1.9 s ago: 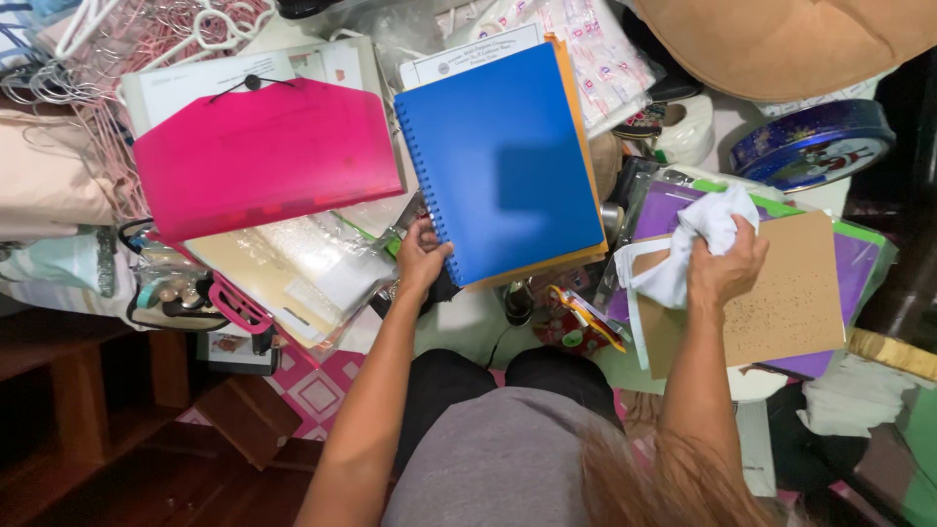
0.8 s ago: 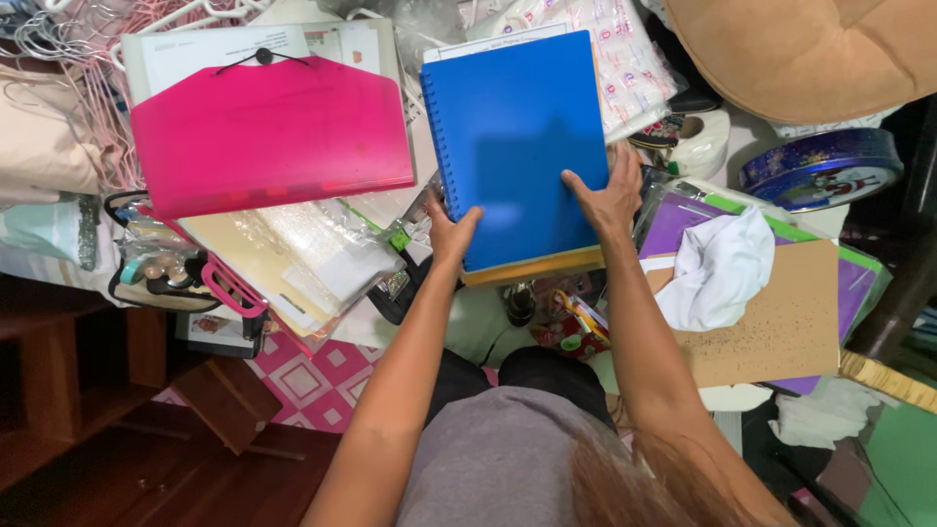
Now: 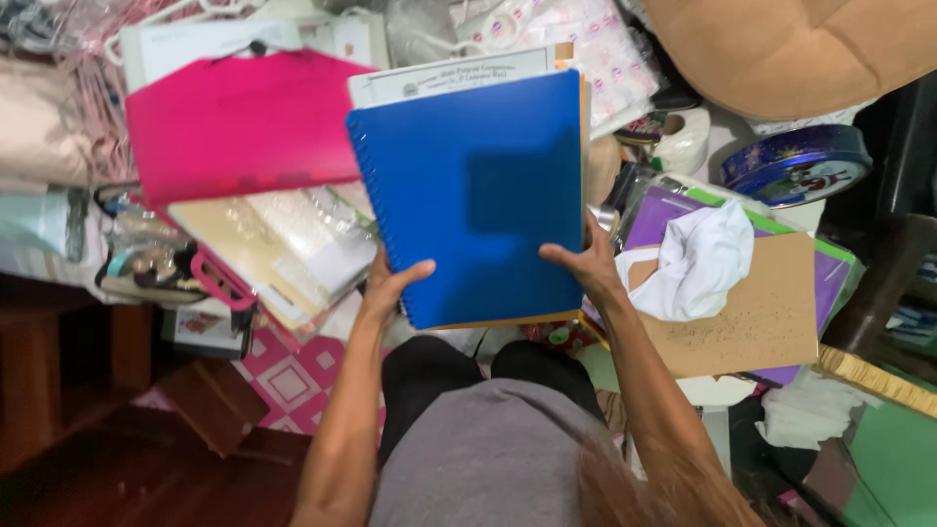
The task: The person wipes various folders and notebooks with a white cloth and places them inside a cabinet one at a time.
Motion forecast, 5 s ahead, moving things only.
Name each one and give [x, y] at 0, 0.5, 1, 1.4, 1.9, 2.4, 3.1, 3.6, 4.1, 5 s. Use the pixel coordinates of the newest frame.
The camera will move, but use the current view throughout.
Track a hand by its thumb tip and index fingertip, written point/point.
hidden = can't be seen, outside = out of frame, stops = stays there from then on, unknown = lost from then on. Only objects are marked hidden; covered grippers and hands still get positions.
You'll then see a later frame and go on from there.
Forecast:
stack of blue spiral notebook, papers and envelopes: [471, 196] [368, 330] [358, 359] [365, 361] [360, 334] [219, 472] [91, 489] [186, 379] [195, 329] [177, 332]
left hand: [431, 268]/[416, 233] [384, 383]/[359, 362] [364, 398]/[337, 365] [361, 411]/[309, 359] [365, 369]/[318, 340] [245, 467]/[227, 438] [132, 497]/[141, 480] [209, 390]/[223, 384] [203, 346]/[208, 341] [219, 347]/[233, 333]
right hand: [539, 252]/[557, 208] [464, 339]/[457, 282] [444, 334]/[439, 280] [447, 335]/[444, 296] [440, 324]/[445, 293] [336, 384]/[326, 346] [183, 420]/[192, 395] [226, 347]/[239, 335] [212, 298]/[218, 288] [209, 296]/[210, 279]

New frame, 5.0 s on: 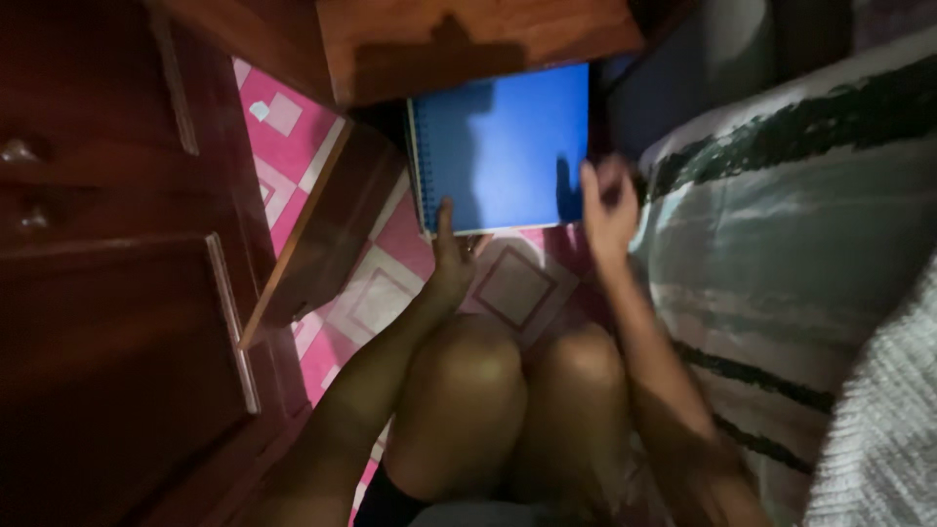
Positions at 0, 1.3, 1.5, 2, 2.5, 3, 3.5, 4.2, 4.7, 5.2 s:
stack of blue spiral notebook, papers and envelopes: [501, 146] [488, 124] stops
left hand: [447, 204]/[467, 205] [428, 141]/[435, 145] [444, 143]/[435, 152] [538, 233]/[538, 245] outside unknown
right hand: [582, 174]/[607, 155] [565, 138]/[544, 144] [580, 154]/[556, 165] [655, 262]/[609, 256] unknown

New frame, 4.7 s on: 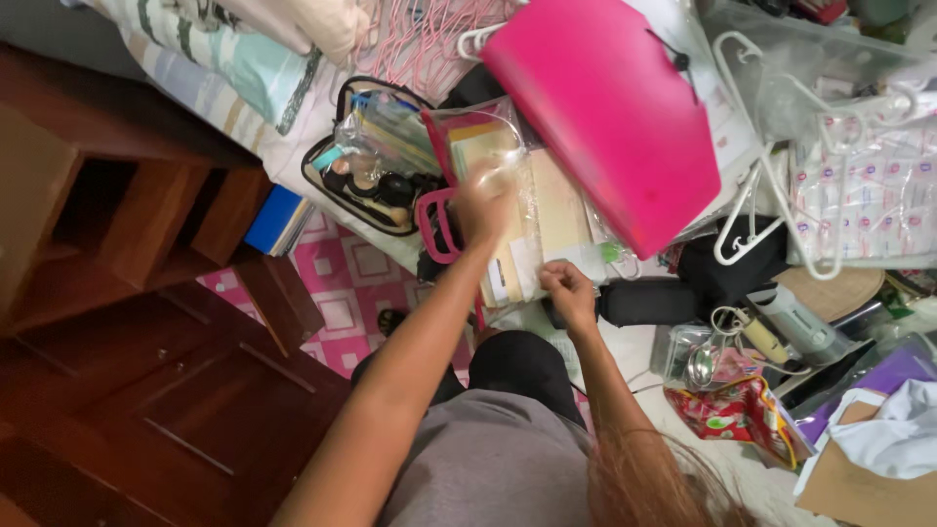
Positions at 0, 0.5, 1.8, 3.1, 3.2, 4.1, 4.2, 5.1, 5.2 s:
stack of blue spiral notebook, papers and envelopes: [278, 221] [278, 221] [278, 221] [294, 208] [294, 210] [284, 219] [281, 216] [302, 202] [303, 203]
clear document bag with pink handles: [490, 205] [496, 198] [236, 330] [329, 219] [327, 217] [329, 216] [326, 212] [308, 202] [303, 201]
left hand: [501, 185]/[490, 165] [461, 245]/[450, 242] [251, 386]/[245, 347] [329, 173]/[323, 164] [327, 176]/[319, 169] [325, 167]/[324, 166] [326, 170]/[325, 169] [284, 177]/[286, 173] [281, 173]/[282, 169]
right hand: [546, 270]/[545, 266] [482, 295]/[506, 248] [304, 376]/[303, 356] [352, 240]/[341, 223] [350, 238]/[339, 220] [352, 238]/[346, 220] [346, 239]/[347, 218] [335, 218]/[315, 198] [329, 215]/[310, 197]

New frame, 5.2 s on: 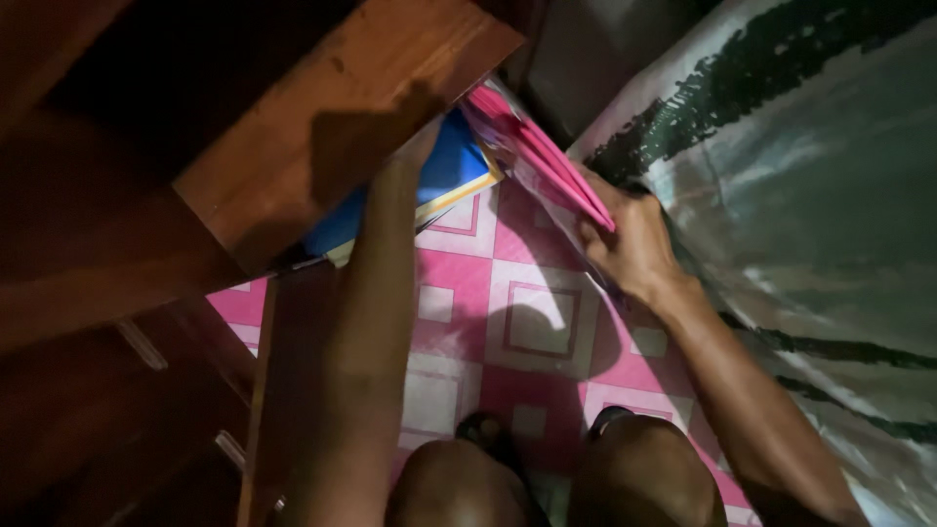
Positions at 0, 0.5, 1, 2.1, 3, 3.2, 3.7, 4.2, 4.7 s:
stack of blue spiral notebook, papers and envelopes: [442, 168] [404, 185] [410, 173] [401, 185] [397, 208] [399, 215] [375, 252] stops
clear document bag with pink handles: [539, 164] [534, 163] [537, 201] [559, 198] [530, 180] [515, 202] [529, 175] [522, 160] [537, 186]
left hand: [431, 89]/[432, 83] [443, 235]/[440, 230] [340, 224]/[356, 213] [347, 213]/[347, 220] [368, 244]/[372, 245] [372, 246]/[377, 249] [575, 217]/[505, 174] [586, 159]/[503, 128] [504, 152]/[497, 140]
right hand: [596, 224]/[572, 156] [580, 230]/[574, 153] [507, 136]/[523, 97] [507, 123]/[527, 110] [524, 115]/[519, 87] [488, 105]/[516, 99] [571, 246]/[593, 213] [576, 232]/[589, 177] [642, 224]/[633, 217]

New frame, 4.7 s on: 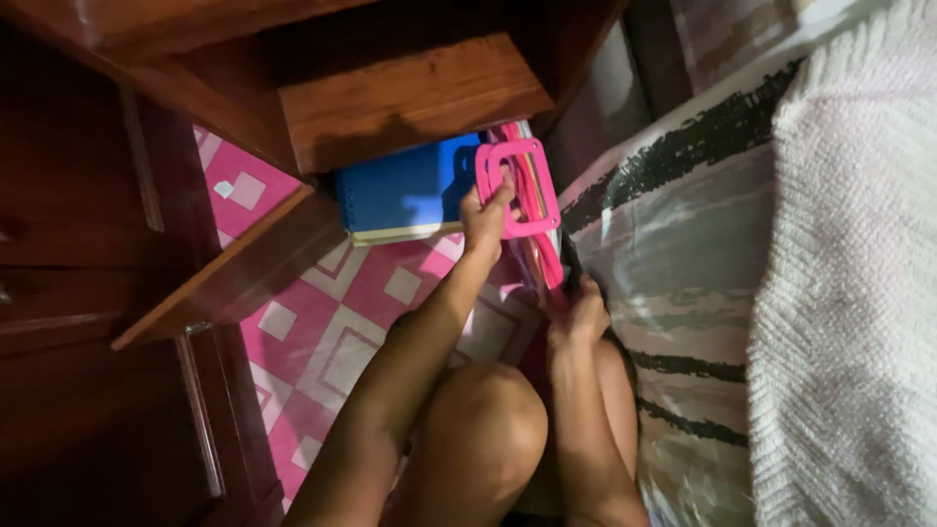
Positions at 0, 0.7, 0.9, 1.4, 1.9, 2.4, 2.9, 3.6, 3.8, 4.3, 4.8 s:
stack of blue spiral notebook, papers and envelopes: [407, 190] [407, 190] [407, 190] [407, 190] [405, 168] stops
clear document bag with pink handles: [524, 205] [517, 185] [524, 170] [522, 177] [522, 177] [522, 177] [522, 160] [513, 149] [513, 143] [507, 148] hidden
left hand: [509, 181]/[507, 172] [466, 135]/[471, 119] [488, 134]/[485, 113] [385, 228]/[391, 240] [387, 216]/[377, 205] [491, 239]/[457, 200] [531, 176]/[496, 136] [517, 199]/[504, 182] [526, 178]/[511, 169] [519, 155]/[511, 149] [495, 137]/[494, 137]
right hand: [584, 277]/[580, 272] [541, 223]/[529, 219] [544, 200]/[534, 192] [485, 206]/[481, 225] [474, 178]/[467, 180] [503, 242]/[515, 240] [497, 205]/[519, 192] [515, 187]/[506, 177] [522, 182]/[510, 180] [517, 165]/[499, 162] [520, 147]/[502, 144]

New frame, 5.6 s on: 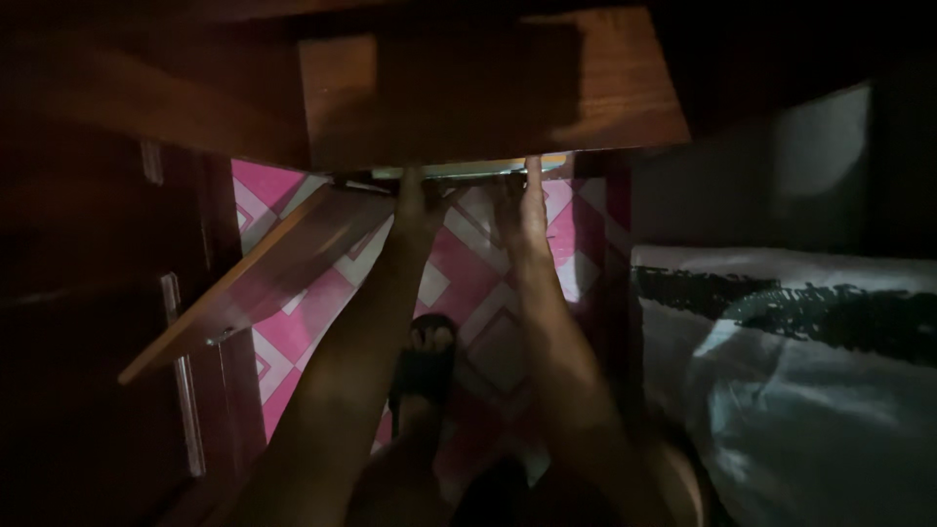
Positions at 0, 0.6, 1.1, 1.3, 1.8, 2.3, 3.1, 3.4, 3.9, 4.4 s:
stack of blue spiral notebook, papers and envelopes: [471, 167] [499, 167] [528, 166] stops
left hand: [413, 162]/[434, 152] [419, 105]/[444, 102] [586, 164]/[598, 179] [735, 289]/[748, 236] unknown
right hand: [538, 158]/[512, 155] [542, 117]/[524, 110] [665, 191]/[669, 184] [734, 397]/[866, 343] unknown

